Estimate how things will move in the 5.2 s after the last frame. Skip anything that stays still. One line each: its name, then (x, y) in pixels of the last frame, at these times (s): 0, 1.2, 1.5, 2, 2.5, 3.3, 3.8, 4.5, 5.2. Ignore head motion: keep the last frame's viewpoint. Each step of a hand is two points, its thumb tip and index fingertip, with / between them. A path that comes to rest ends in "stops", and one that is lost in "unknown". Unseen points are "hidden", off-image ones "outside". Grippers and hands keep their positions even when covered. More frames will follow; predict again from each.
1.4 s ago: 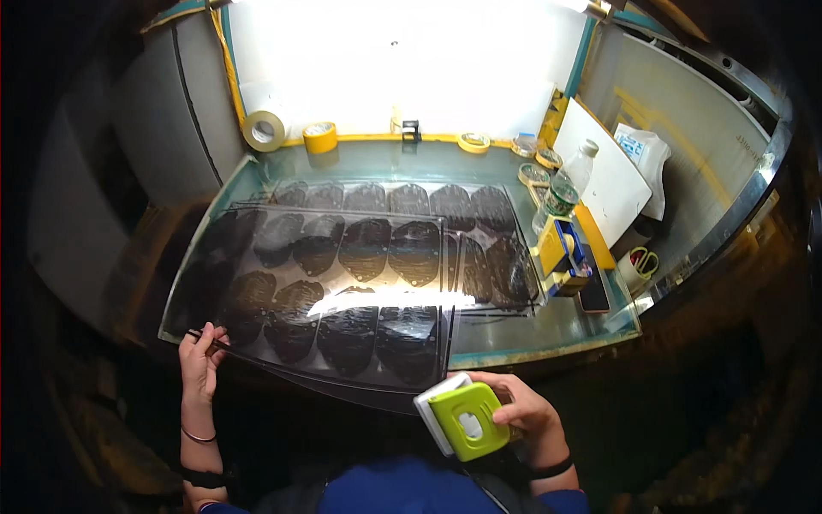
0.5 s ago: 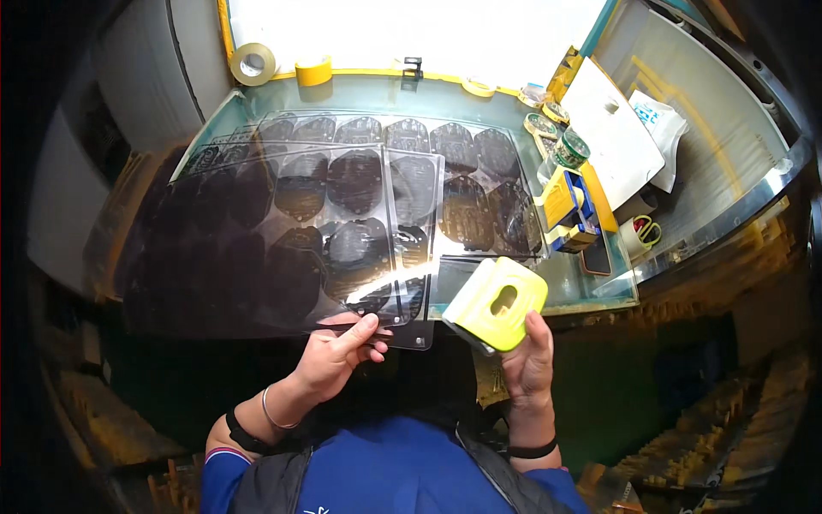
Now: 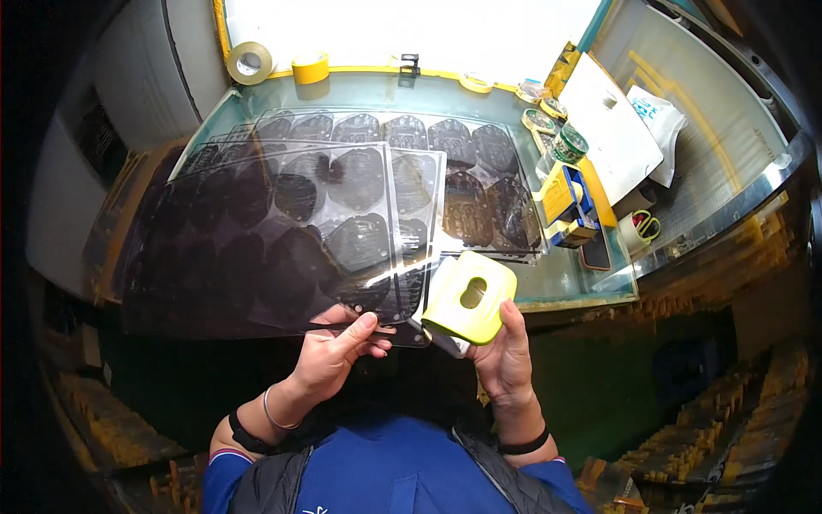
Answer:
green and white hole punch: (469, 299) (481, 270) (483, 251) (478, 251) (497, 248) (529, 216) (521, 230) (485, 262) (405, 365)
dark printed film sheet: (263, 235) (266, 238) (269, 248) (268, 245) (277, 261) (266, 268) (266, 265) (266, 257) (267, 238)
dark printed film sheet: (306, 238) (308, 248) (311, 257) (310, 254) (320, 270) (315, 277) (316, 273) (316, 264) (296, 234)
left hand: (365, 318)/(376, 319) (360, 337)/(369, 340) (361, 364)/(368, 367) (360, 365)/(369, 371) (358, 391)/(368, 394) (343, 419)/(346, 418) (341, 411)/(345, 414) (349, 397)/(357, 402) (362, 354)/(363, 352)
right hand: (508, 299)/(475, 286) (520, 275)/(487, 260) (524, 255)/(494, 241) (520, 255)/(488, 242) (535, 256)/(511, 234) (572, 230)/(540, 210) (556, 242)/(531, 222) (523, 274)/(499, 253) (443, 355)/(401, 320)

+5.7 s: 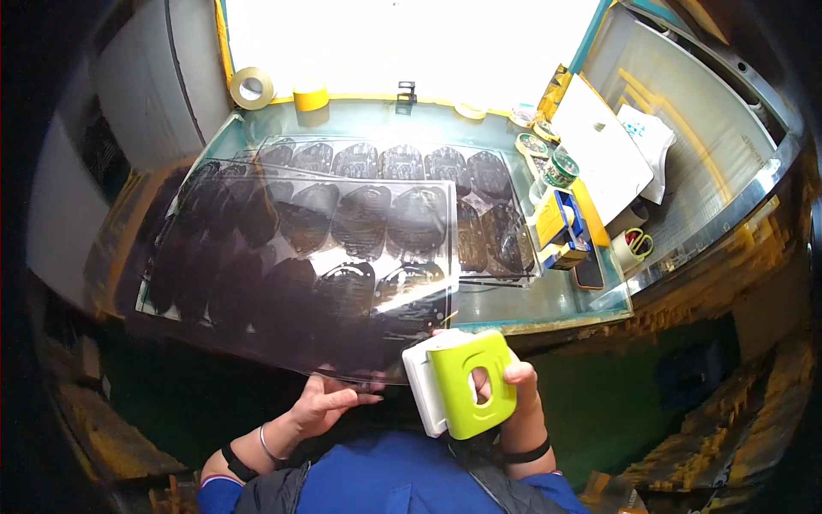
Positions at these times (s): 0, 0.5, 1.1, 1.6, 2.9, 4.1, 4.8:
green and white hole punch: (465, 384) (487, 318) (461, 319) (453, 327) (482, 292) (519, 241) (485, 286)
dark printed film sheet: (317, 262) (299, 251) (303, 253) (305, 256) (314, 273) (317, 293) (315, 278)
left hand: (359, 390)/(368, 368) (355, 343)/(358, 333) (362, 345)/(363, 331) (361, 352)/(364, 337) (361, 400)/(360, 392) (336, 430)/(339, 427) (346, 411)/(345, 398)
right hand: (510, 373)/(446, 337) (521, 326)/(505, 303) (501, 323)/(469, 304) (489, 330)/(471, 313) (517, 299)/(494, 277) (551, 253)/(534, 240) (521, 295)/(495, 276)

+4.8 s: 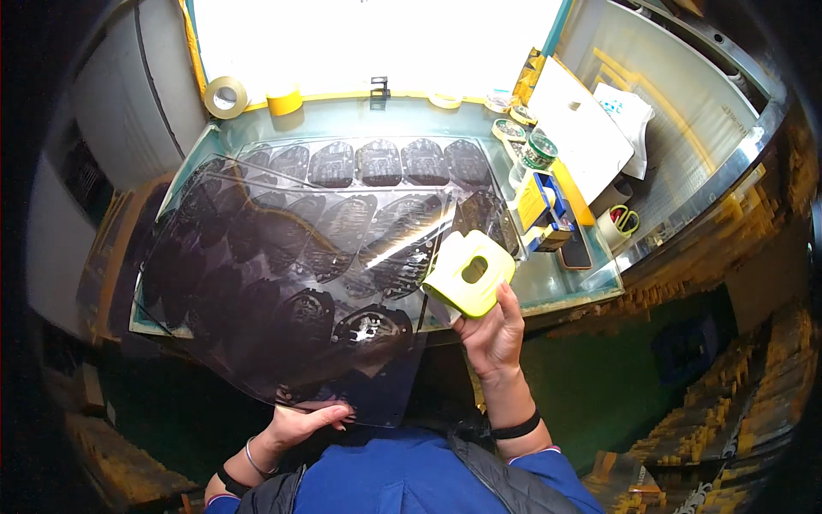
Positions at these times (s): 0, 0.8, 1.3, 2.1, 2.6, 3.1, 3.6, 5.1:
green and white hole punch: (467, 274) (490, 283) (386, 398) (474, 387) (454, 384) (415, 369) (398, 351) (517, 274)
dark printed film sheet: (298, 281) (297, 281) (277, 268) (247, 303) (234, 303) (150, 249) (140, 267) hidden
dark printed film sheet: (265, 254) (265, 254) (265, 254) (266, 285) (257, 285) (162, 246) (150, 262) hidden
dark printed film sheet: (357, 197) (357, 197) (357, 197) (357, 197) (357, 197) (357, 197) (357, 197) (311, 249)
left hand: (341, 411)/(340, 399) (342, 407)/(341, 396) (361, 374)/(381, 367) (149, 329)/(141, 313) (148, 324)/(150, 331) (110, 361)/(111, 357) (150, 338)/(147, 339) (344, 380)/(353, 325)
right hand: (504, 280)/(477, 263) (523, 295)/(507, 274) (424, 380)/(366, 366) (522, 382)/(473, 359) (513, 383)/(468, 348) (482, 370)/(433, 343) (464, 374)/(433, 343) (564, 274)/(514, 247)

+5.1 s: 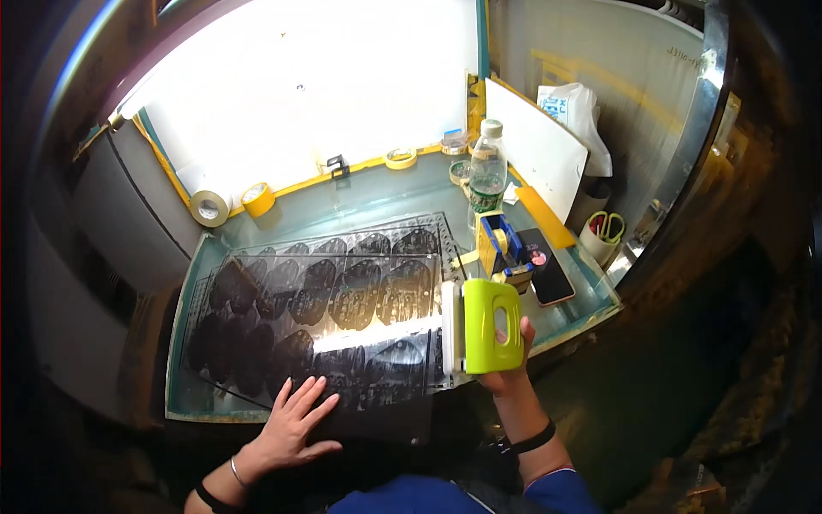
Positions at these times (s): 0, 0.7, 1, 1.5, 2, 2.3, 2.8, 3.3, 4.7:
green and white hole punch: (483, 326) (502, 326) (507, 327) (480, 403) (428, 429) (453, 389) (430, 379) hidden (428, 341)
dark printed film sheet: (319, 328) (312, 312) (286, 318) (306, 338) (302, 338) (284, 341) (269, 340) (270, 338) (279, 356)
dark printed film sheet: (327, 335) (321, 326) (298, 335) (313, 348) (303, 347) (286, 348) (280, 348) (280, 347) (295, 362)
left hand: (338, 447)/(337, 400) (359, 421)/(346, 401) (254, 395)/(257, 388) (326, 462)/(325, 464) (340, 437)/(346, 437) (335, 424)/(342, 425) (327, 413)/(337, 413) (326, 413)/(336, 411) (339, 453)/(343, 451)
right hand: (533, 314)/(477, 299) (543, 324)/(486, 302) (548, 323)/(495, 303) (518, 389)/(487, 379) (454, 411)/(419, 400) (488, 383)/(459, 361) (462, 376)/(444, 357) unknown

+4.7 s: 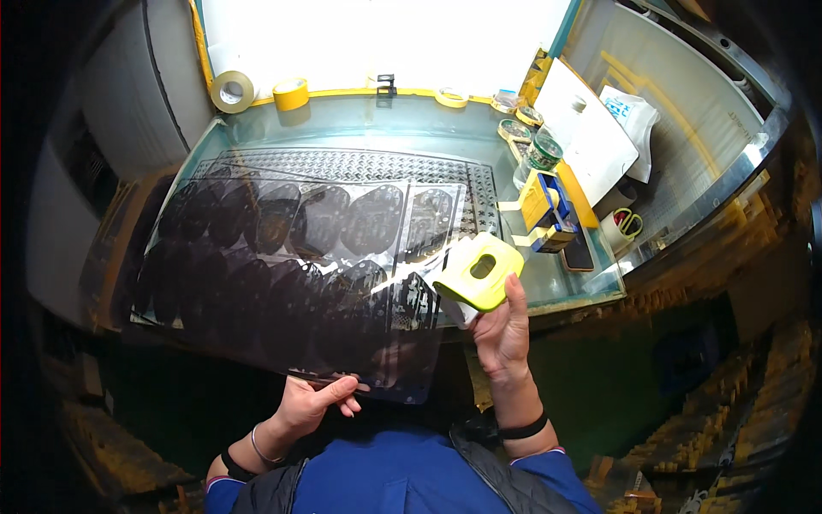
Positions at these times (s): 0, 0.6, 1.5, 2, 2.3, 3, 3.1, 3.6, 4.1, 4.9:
green and white hole punch: (477, 272) (503, 251) (516, 237) (492, 270) (482, 276) (516, 278) (508, 293) (416, 385) (408, 398) (446, 305)
dark printed film sheet: (274, 265) (260, 283) (261, 288) (260, 276) (262, 272) (270, 266) (268, 266) (266, 260) (268, 264) (272, 247)
dark printed film sheet: (317, 269) (307, 288) (309, 296) (306, 281) (308, 278) (308, 269) (305, 269) (292, 258) (280, 252) (257, 243)
left hand: (349, 382)/(353, 380) (328, 416)/(334, 415) (325, 423)/(329, 424) (328, 407)/(332, 407) (334, 399)/(338, 401) (344, 400)/(345, 383) (339, 391)/(356, 384) (363, 380)/(353, 345) (355, 369)/(361, 364) (351, 340)/(356, 330)
right hand: (513, 277)/(486, 258) (537, 259)/(511, 239) (555, 246)/(525, 229) (529, 275)/(504, 257) (518, 287)/(494, 265) (555, 286)/(535, 265) (553, 296)/(527, 277) (446, 376)/(402, 348) (435, 390)/(393, 361) (484, 306)/(454, 286)

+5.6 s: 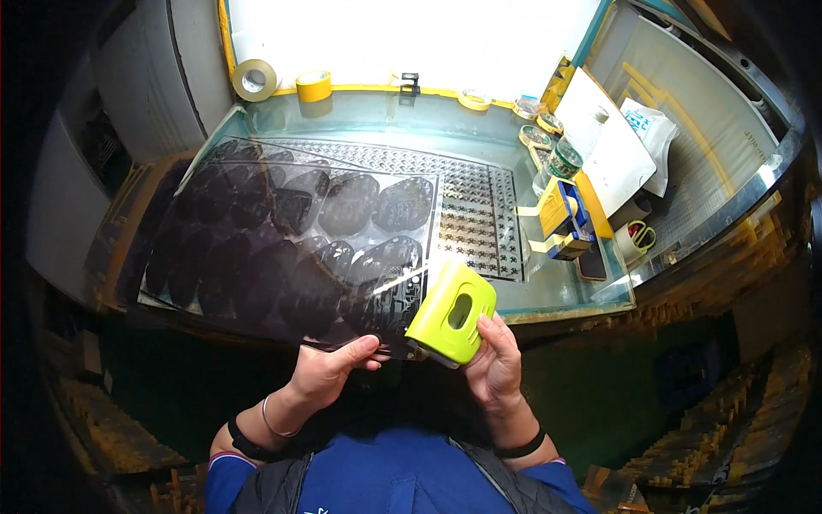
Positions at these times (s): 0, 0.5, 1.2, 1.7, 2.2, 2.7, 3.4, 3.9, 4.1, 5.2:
green and white hole punch: (452, 314) (485, 270) (480, 282) (532, 233) (528, 235) (495, 268) (478, 277) (514, 305) (418, 372) (488, 356)
dark printed film sheet: (295, 242) (315, 258) (314, 261) (312, 279) (313, 275) (317, 267) (312, 261) (303, 253) (312, 255) (342, 193)
dark printed film sheet: (274, 230) (274, 230) (274, 230) (274, 230) (274, 230) (274, 230) (274, 230) (274, 230) (274, 230) (360, 194)
left hand: (369, 343)/(374, 332) (370, 390)/(371, 366) (364, 394)/(368, 393) (348, 422)/(349, 420) (348, 420)/(347, 415) (350, 404)/(353, 403) (356, 399)/(358, 397) (358, 382)/(359, 370) (372, 382)/(386, 381) (318, 115)/(312, 119)
right hand: (489, 315)/(471, 295) (521, 275)/(492, 255) (516, 283)/(497, 264) (572, 244)/(540, 225) (566, 244)/(537, 225) (533, 273)/(505, 255) (510, 286)/(491, 266) (560, 304)/(525, 293) (467, 357)/(414, 339) (510, 364)/(488, 319)

